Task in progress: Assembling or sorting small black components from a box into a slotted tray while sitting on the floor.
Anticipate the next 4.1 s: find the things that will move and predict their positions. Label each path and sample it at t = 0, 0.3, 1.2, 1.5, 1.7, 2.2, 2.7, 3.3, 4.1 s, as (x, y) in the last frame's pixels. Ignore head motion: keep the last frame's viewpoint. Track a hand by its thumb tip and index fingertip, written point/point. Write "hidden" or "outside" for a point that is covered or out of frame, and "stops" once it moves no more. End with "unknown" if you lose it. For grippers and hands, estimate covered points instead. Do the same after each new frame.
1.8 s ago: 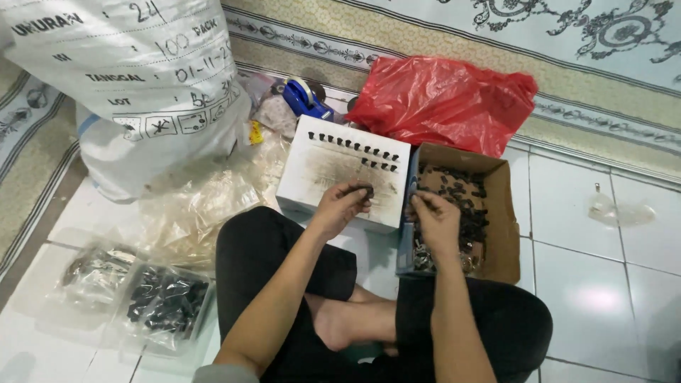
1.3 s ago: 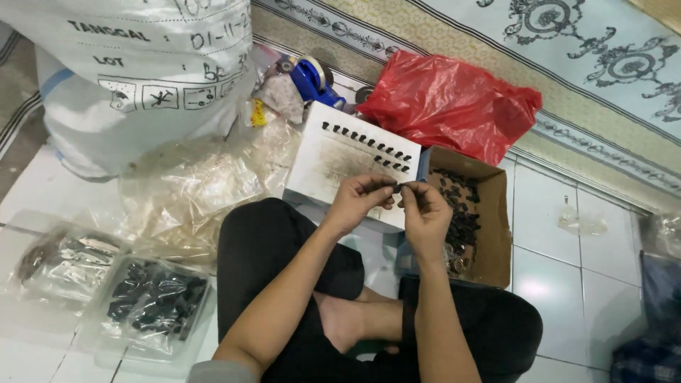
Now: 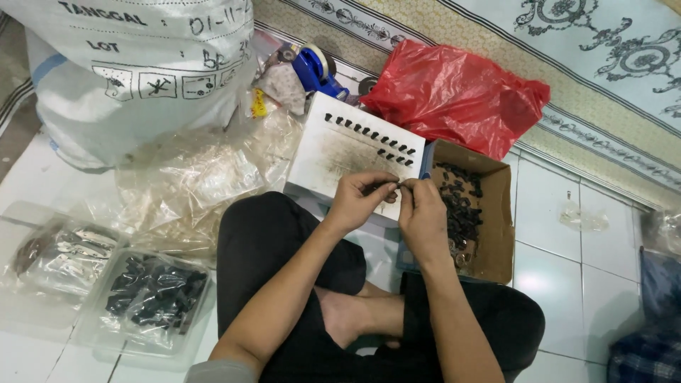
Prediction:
small black plastic component: (399, 184) (395, 181) (374, 141) (372, 144) (372, 144) (372, 151) stops
left hand: (395, 185)/(398, 178) (394, 183)/(396, 175) (369, 167)/(364, 143) (375, 168)/(369, 143) (372, 168)/(365, 145) (398, 187)/(400, 172) (460, 193)/(459, 194) (454, 181)/(453, 183) (453, 191)/(452, 193)
right hand: (406, 185)/(403, 185) (405, 185)/(399, 183) (375, 147)/(377, 143) (374, 149)/(376, 144) (375, 150)/(377, 142) (434, 178)/(437, 175) (453, 205)/(450, 204) (469, 196)/(465, 188) (462, 199)/(459, 199)

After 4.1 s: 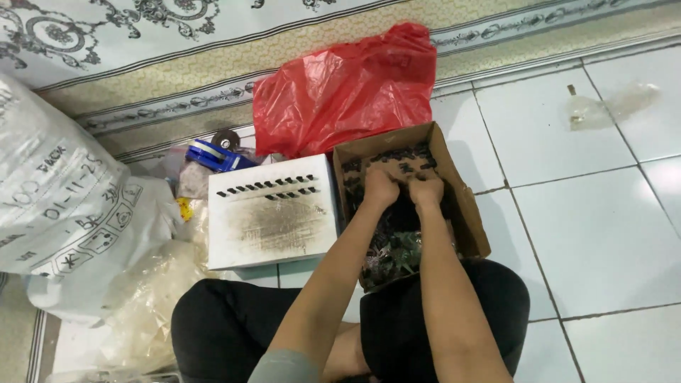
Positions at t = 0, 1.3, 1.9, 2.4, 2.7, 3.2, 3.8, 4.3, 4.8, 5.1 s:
small black plastic component: hidden (266, 234) (257, 245) (260, 232) (256, 215) (258, 198) (263, 198) stops
left hand: (393, 180)/(396, 182) (248, 242)/(252, 234) (245, 246)/(248, 237) (248, 238)/(251, 230) (232, 238)/(234, 222) (214, 244)/(214, 218) (242, 231)/(238, 210) (243, 229)/(241, 219) (348, 216)/(345, 219) (374, 187)/(377, 191)
right hand: (415, 180)/(414, 181) (264, 234)/(266, 237) (249, 249)/(247, 251) (253, 240)/(255, 237) (252, 220)/(252, 216) (258, 202)/(256, 199) (263, 203)/(261, 198) (294, 188)/(293, 179) (410, 237)/(421, 227) (401, 205)/(404, 202)

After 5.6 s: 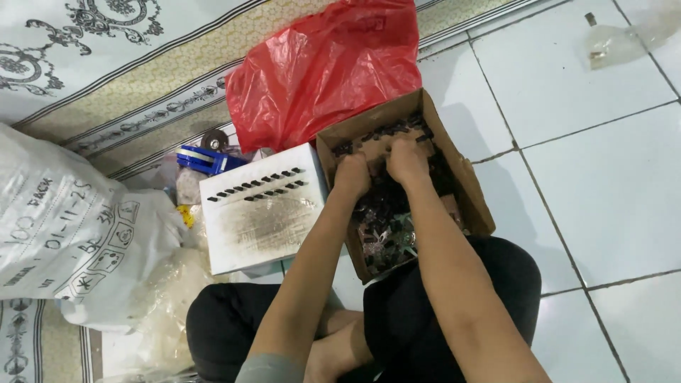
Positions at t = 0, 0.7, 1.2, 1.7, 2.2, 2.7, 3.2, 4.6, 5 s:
small black plastic component: hidden hidden hidden (291, 259) (298, 268) (300, 269) (305, 265) (244, 199) (243, 201)
left hand: (363, 170)/(362, 167) (356, 151)/(355, 148) (316, 173)/(322, 165) (283, 269)/(284, 256) (285, 279)/(284, 266) (290, 278)/(290, 267) (295, 273)/(296, 264) (205, 250)/(204, 225) (213, 247)/(210, 223)
right hand: (394, 157)/(392, 159) (387, 171)/(384, 173) (388, 170)/(388, 173) (321, 240)/(322, 233) (295, 274)/(294, 274) (296, 276)/(294, 278) (301, 269)/(300, 270) (242, 207)/(238, 204) (241, 209)/(236, 205)

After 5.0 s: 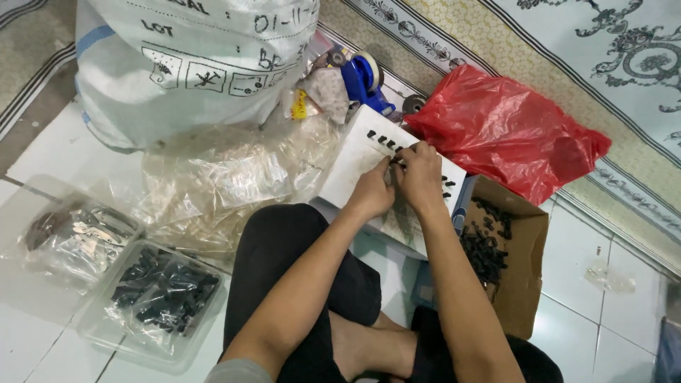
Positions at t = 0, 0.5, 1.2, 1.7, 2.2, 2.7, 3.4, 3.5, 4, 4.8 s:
left hand: (390, 188)/(387, 160) (405, 195)/(398, 166) (499, 263)/(501, 252) (479, 229)/(478, 233) (473, 223)/(467, 224) (476, 229)/(476, 226) (478, 241)/(476, 232) (481, 244)/(480, 235) (486, 249)/(476, 247) (491, 250)/(476, 246)
right hand: (397, 167)/(398, 161) (446, 189)/(453, 179) (481, 269)/(481, 265) (494, 252)/(484, 254) (497, 246)/(486, 246) (508, 252)/(500, 250) (507, 243)/(500, 241) (512, 241)/(504, 238) (485, 246)/(478, 249) (494, 242)/(490, 247)

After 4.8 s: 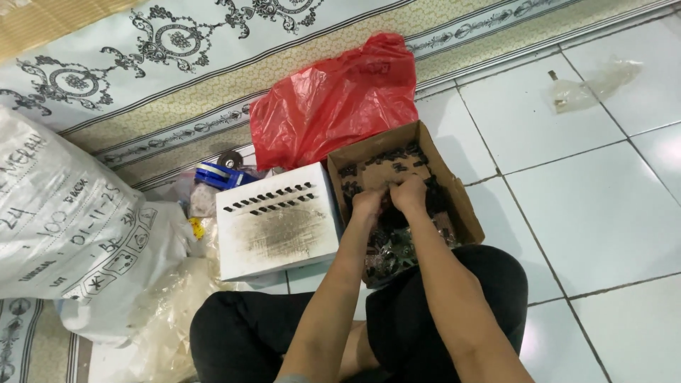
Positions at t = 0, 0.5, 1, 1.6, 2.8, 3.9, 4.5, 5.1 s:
small black plastic component: hidden hidden (349, 196) (295, 249) (242, 208) (248, 211) stops
left hand: (388, 191)/(385, 197) (378, 186)/(376, 186) (343, 204)/(342, 194) (270, 266)/(268, 255) (205, 245)/(203, 228) (221, 239)/(220, 221) (229, 244)/(231, 232) (363, 191)/(365, 193)
right hand: (395, 180)/(394, 187) (394, 180)/(395, 181) (373, 182)/(373, 180) (284, 256)/(283, 256) (222, 217)/(217, 212) (234, 220)/(231, 215) (352, 198)/(360, 191) (395, 196)/(399, 196)

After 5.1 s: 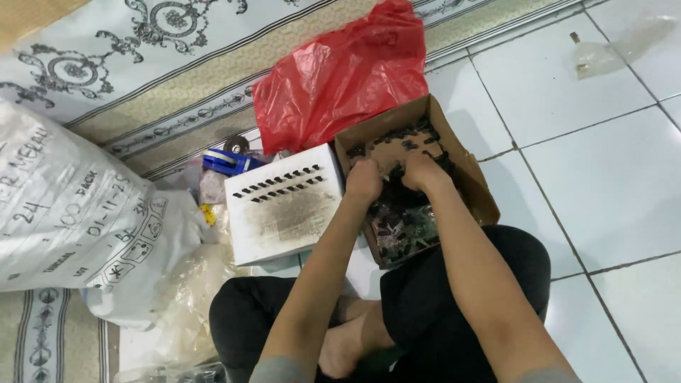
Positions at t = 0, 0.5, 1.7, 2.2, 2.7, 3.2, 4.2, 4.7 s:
small black plastic component: hidden hidden hidden hidden hidden (379, 174) (374, 189) (361, 193)
left hand: (372, 175)/(374, 178) (381, 169)/(381, 167) (386, 162)/(390, 166) (380, 169)/(385, 177) (384, 164)/(382, 156) (374, 177)/(377, 167) (369, 192)/(369, 182) (358, 199)/(356, 189)
right hand: (406, 180)/(411, 179) (405, 163)/(407, 171) (414, 162)/(419, 167) (405, 161)/(404, 169) (406, 156)/(412, 153) (401, 177)/(400, 179) (380, 190)/(378, 193) (365, 193)/(370, 189)

